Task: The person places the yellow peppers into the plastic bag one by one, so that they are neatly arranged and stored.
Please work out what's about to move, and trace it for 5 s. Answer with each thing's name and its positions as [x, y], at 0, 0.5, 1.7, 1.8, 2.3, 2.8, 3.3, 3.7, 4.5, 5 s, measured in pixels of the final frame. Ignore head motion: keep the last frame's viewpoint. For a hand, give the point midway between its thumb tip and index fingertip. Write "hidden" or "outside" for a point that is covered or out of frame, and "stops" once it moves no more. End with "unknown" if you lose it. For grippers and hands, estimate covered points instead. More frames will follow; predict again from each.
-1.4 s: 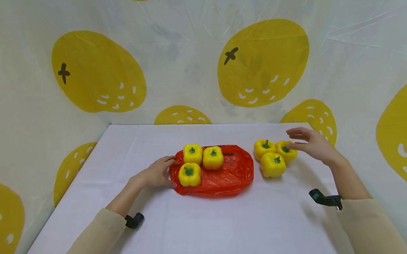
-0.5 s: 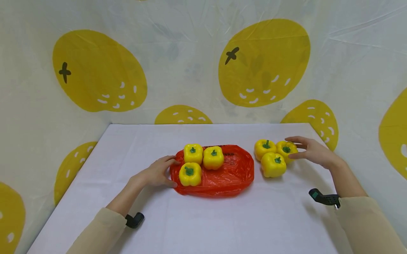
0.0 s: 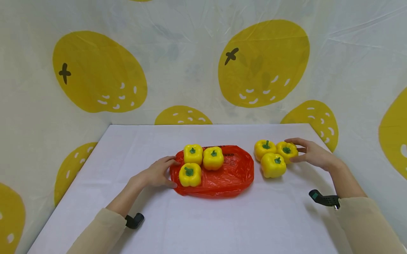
yellow bell pepper: [287, 151] [287, 151] [292, 142] [293, 141] [289, 133] [277, 133] [261, 140] [248, 152] [229, 169] [221, 174]
right hand: [292, 151] [291, 151] [299, 141] [299, 139] [295, 133] [283, 132] [267, 139] [254, 152] [233, 169] [226, 174]

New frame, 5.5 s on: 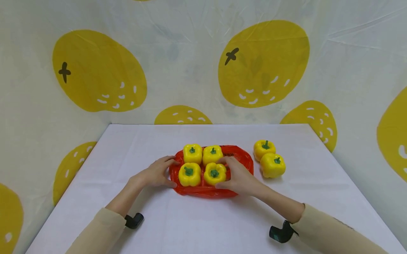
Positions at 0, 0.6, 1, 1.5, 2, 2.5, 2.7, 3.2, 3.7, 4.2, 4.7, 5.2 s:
right hand: [220, 175] [218, 174] [224, 171] [239, 163] [257, 159] [273, 149] [278, 148] [283, 155] [282, 162] [280, 164] [282, 163] [278, 157]

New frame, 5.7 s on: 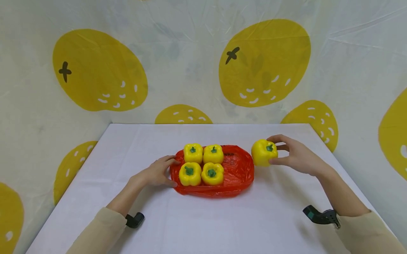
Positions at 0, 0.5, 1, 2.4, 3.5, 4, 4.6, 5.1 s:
yellow bell pepper: [265, 153] [253, 149] [241, 152] [233, 156] stops
right hand: [272, 151] [262, 148] [248, 151] [250, 151] [270, 145] stops

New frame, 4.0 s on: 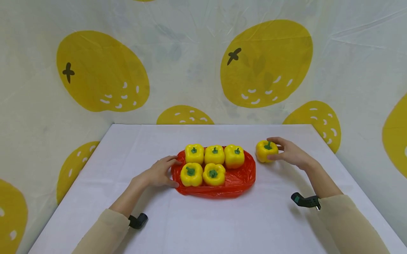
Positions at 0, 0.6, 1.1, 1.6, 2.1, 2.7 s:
yellow bell pepper: [266, 151] [267, 152] [270, 151] [267, 150] [262, 154] [252, 164]
right hand: [271, 148] [273, 149] [274, 148] [272, 148] [268, 152] [257, 161]

